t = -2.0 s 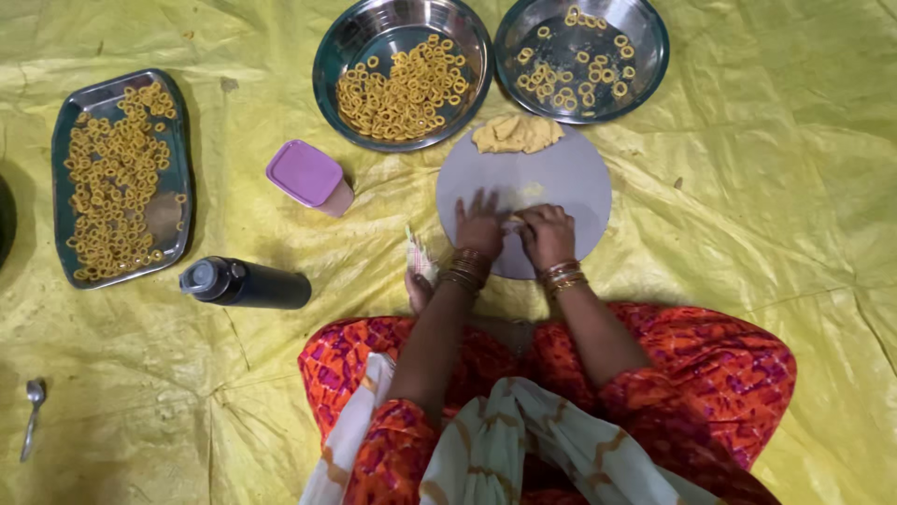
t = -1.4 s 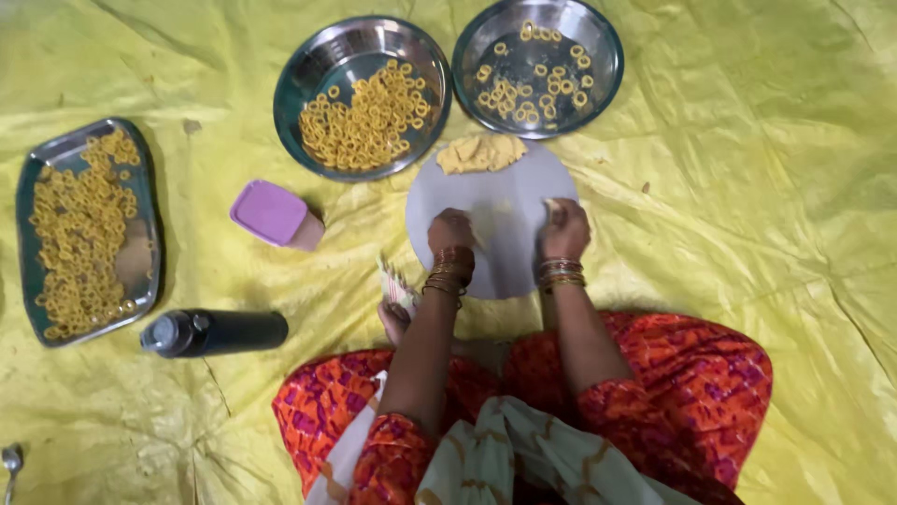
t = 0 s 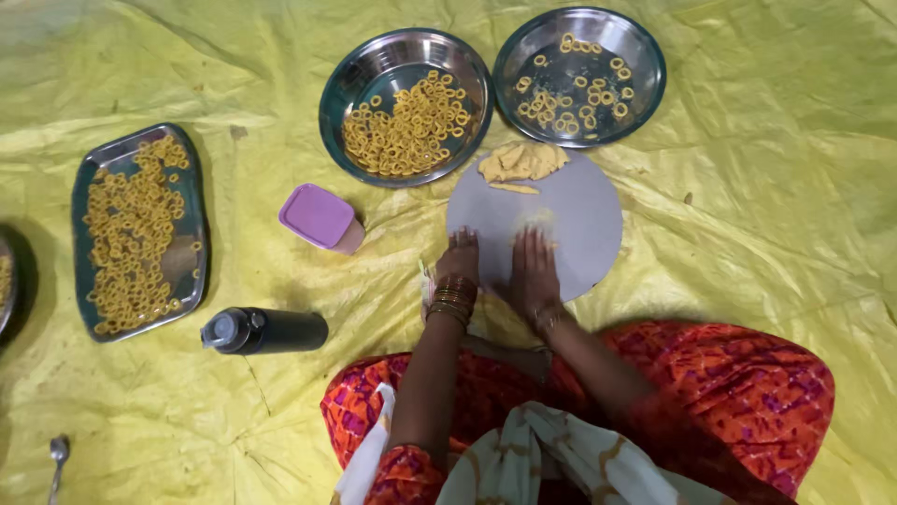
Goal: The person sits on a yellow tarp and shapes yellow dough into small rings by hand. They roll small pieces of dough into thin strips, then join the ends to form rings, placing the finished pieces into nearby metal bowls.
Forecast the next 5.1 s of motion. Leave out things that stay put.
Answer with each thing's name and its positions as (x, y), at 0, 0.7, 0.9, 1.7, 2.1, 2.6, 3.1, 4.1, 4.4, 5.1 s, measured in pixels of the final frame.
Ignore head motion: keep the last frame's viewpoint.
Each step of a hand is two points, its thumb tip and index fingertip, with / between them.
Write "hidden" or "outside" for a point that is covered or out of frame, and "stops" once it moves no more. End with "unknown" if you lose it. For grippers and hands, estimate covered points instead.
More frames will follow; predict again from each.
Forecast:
long thin yellow dough strip: hidden (526, 223) (520, 235) (523, 252) (534, 233) (534, 221) (534, 232) (531, 228) (526, 231) (522, 229)
left hand: (473, 270)/(473, 228) (470, 250)/(472, 229) (471, 248)/(472, 228) (471, 249)/(474, 226) (472, 254)/(475, 228) (473, 248)/(474, 228) (468, 254)/(476, 232) (475, 244)/(478, 225) stops
right hand: (493, 285)/(526, 235) (488, 248)/(519, 202) (482, 268)/(515, 219) (497, 298)/(532, 252) (499, 264)/(536, 220) (485, 240)/(521, 198) (491, 241)/(509, 208) (492, 249)/(498, 216) (489, 262)/(495, 228) (497, 254)/(516, 216)

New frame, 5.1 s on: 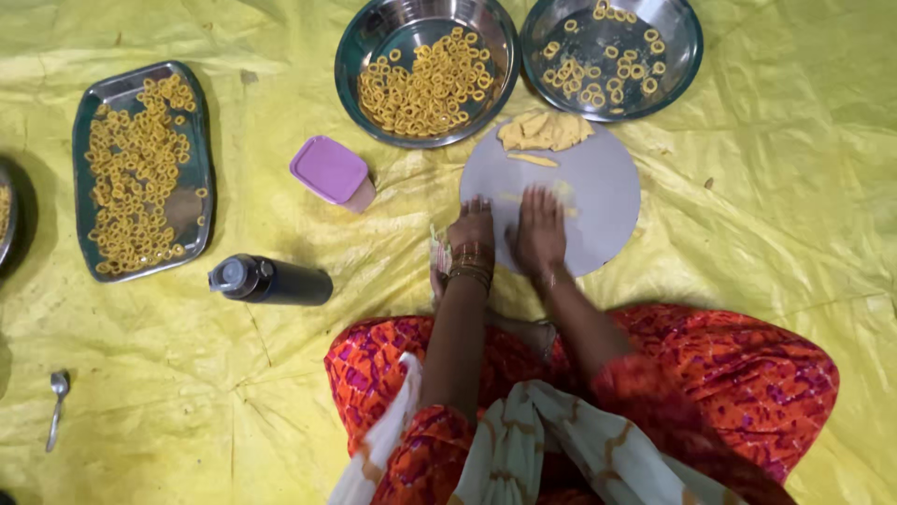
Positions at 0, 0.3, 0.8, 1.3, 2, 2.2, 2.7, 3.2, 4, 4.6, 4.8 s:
long thin yellow dough strip: (537, 205) (536, 213) (531, 219) (536, 217) (550, 200) (547, 202) (549, 206) (553, 198) (551, 187) (551, 190) (549, 182)
right hand: (508, 229)/(531, 191) (506, 241)/(528, 201) (508, 249)/(528, 222) (517, 252)/(551, 211) (531, 220)/(578, 184) (526, 232)/(574, 196) (532, 234)/(580, 198) (544, 229)/(594, 193) (563, 209)/(596, 184) (537, 223)/(573, 194) (545, 203)/(574, 173)

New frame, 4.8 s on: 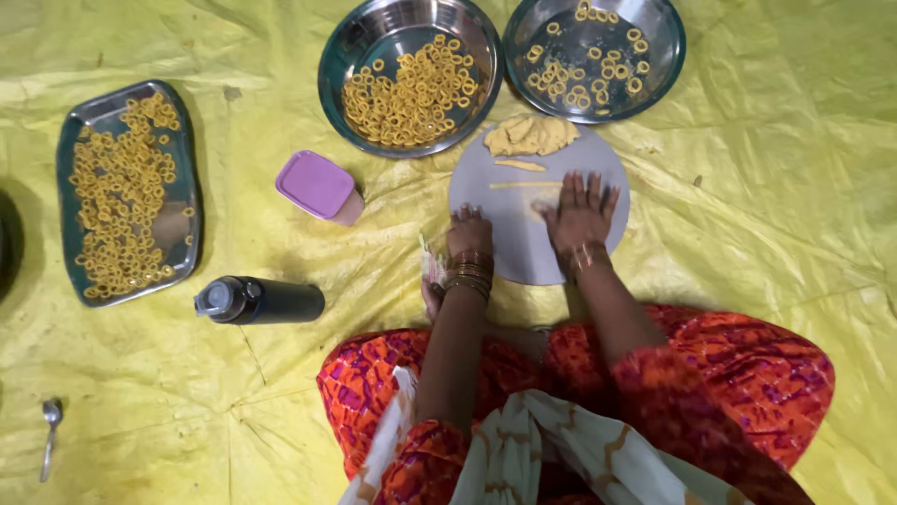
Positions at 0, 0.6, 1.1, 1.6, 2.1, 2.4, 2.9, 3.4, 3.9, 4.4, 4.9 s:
long thin yellow dough strip: (545, 184) (544, 179) (543, 184) (541, 208) (545, 204) (543, 217) (548, 217) (551, 242) (548, 240) (547, 231) (545, 241)
left hand: (479, 226)/(477, 206) (477, 224)/(478, 207) (478, 227)/(480, 207) (479, 224)/(480, 205) (482, 222)/(484, 201) (481, 225)/(483, 202) (477, 233)/(482, 207) (482, 237)/(481, 208) (484, 227)/(486, 210) (489, 246)/(486, 205) (468, 224)/(473, 207)
right hand: (542, 206)/(571, 174) (528, 200)/(562, 162) (524, 211)/(560, 173) (509, 218)/(547, 179) (505, 215)/(541, 173) (504, 250)/(535, 205) (507, 255)/(543, 211) (508, 275)/(532, 233) (502, 280)/(529, 239) (499, 248)/(514, 213) (492, 257)/(513, 221)

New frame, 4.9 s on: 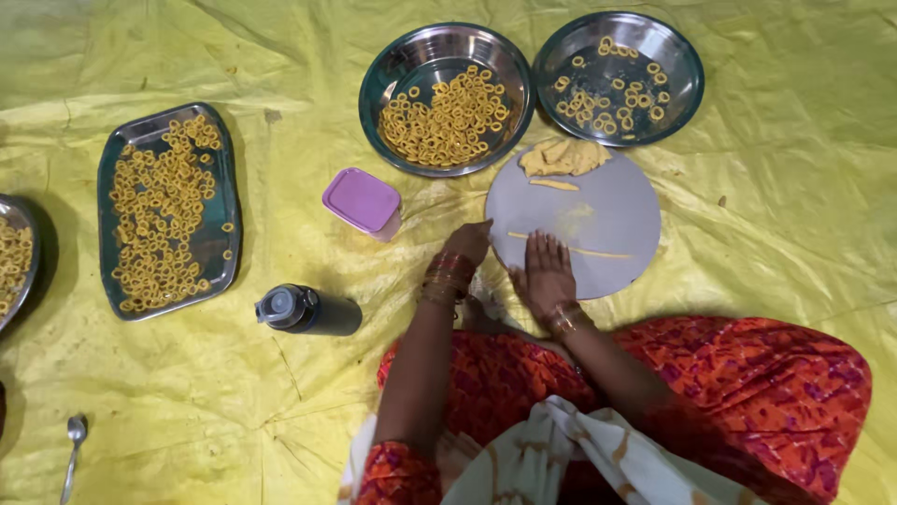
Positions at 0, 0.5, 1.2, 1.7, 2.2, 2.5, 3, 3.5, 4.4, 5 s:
long thin yellow dough strip: (568, 248) (572, 224) (556, 248) (549, 227) (596, 214) (592, 211) (590, 209) (589, 229) (586, 238) (582, 241)
left hand: (488, 235)/(492, 220) (482, 227)/(485, 200) (489, 217)/(488, 193) (486, 218)/(491, 197) (487, 218)/(492, 199) (486, 219)/(491, 201) (494, 221)/(490, 204) (501, 226)/(489, 204) stops
right hand: (516, 265)/(535, 230) (503, 226)/(521, 194) (494, 260)/(501, 222) (553, 253)/(560, 214) (638, 212)/(637, 209) (543, 243)/(557, 211) (521, 236)/(547, 197) (517, 254)/(539, 215) (509, 264)/(538, 221) (512, 273)/(534, 229)

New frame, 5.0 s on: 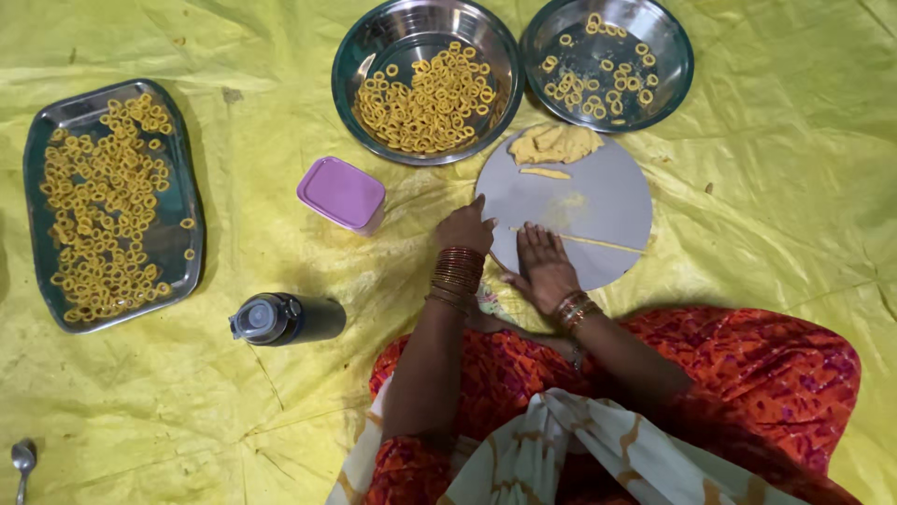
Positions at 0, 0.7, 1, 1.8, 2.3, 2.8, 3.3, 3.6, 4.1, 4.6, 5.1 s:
long thin yellow dough strip: (576, 238) (577, 237) (569, 238) (572, 233) (568, 239) (570, 224) (564, 210) (567, 216) (569, 227) (564, 228) (561, 233)
left hand: (494, 223)/(480, 199) (487, 220)/(491, 196) (517, 242)/(520, 220) (475, 212)/(484, 201) (476, 208)/(480, 198) (476, 216)/(483, 203) (481, 219)/(490, 206) (501, 225)/(500, 207) (484, 221)/(490, 214) (483, 213)/(488, 204) (488, 219)/(488, 205)
right hand: (503, 273)/(525, 226) (495, 267)/(510, 221) (607, 251)/(610, 232) (506, 255)/(516, 216) (499, 253)/(511, 211) (496, 248)/(515, 205) (504, 243)/(525, 201) (508, 259)/(527, 217) (520, 265)/(543, 222) (508, 264)/(529, 220) (513, 274)/(533, 233)

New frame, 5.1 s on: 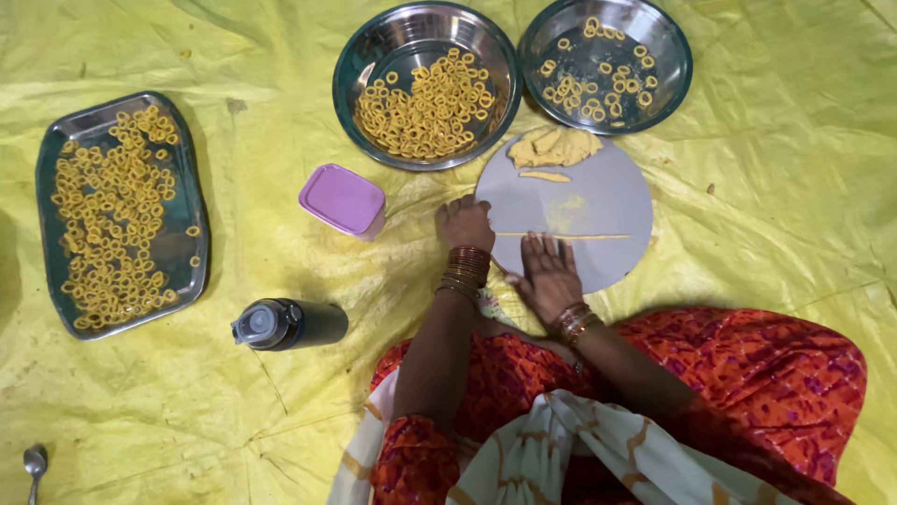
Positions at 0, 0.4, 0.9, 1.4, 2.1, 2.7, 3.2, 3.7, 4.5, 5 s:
long thin yellow dough strip: (559, 236) (557, 213) (559, 210) (562, 237) (563, 216) (562, 216) (562, 210) (568, 210) (569, 229) (568, 215)
right hand: (512, 277)/(531, 236) (500, 234)/(525, 193) (504, 225)/(529, 184) (514, 267)/(542, 222) (524, 223)/(554, 185) (521, 238)/(554, 197) (538, 235)/(568, 191) (541, 233)/(575, 193) (556, 264)/(587, 225) (544, 241)/(571, 202)

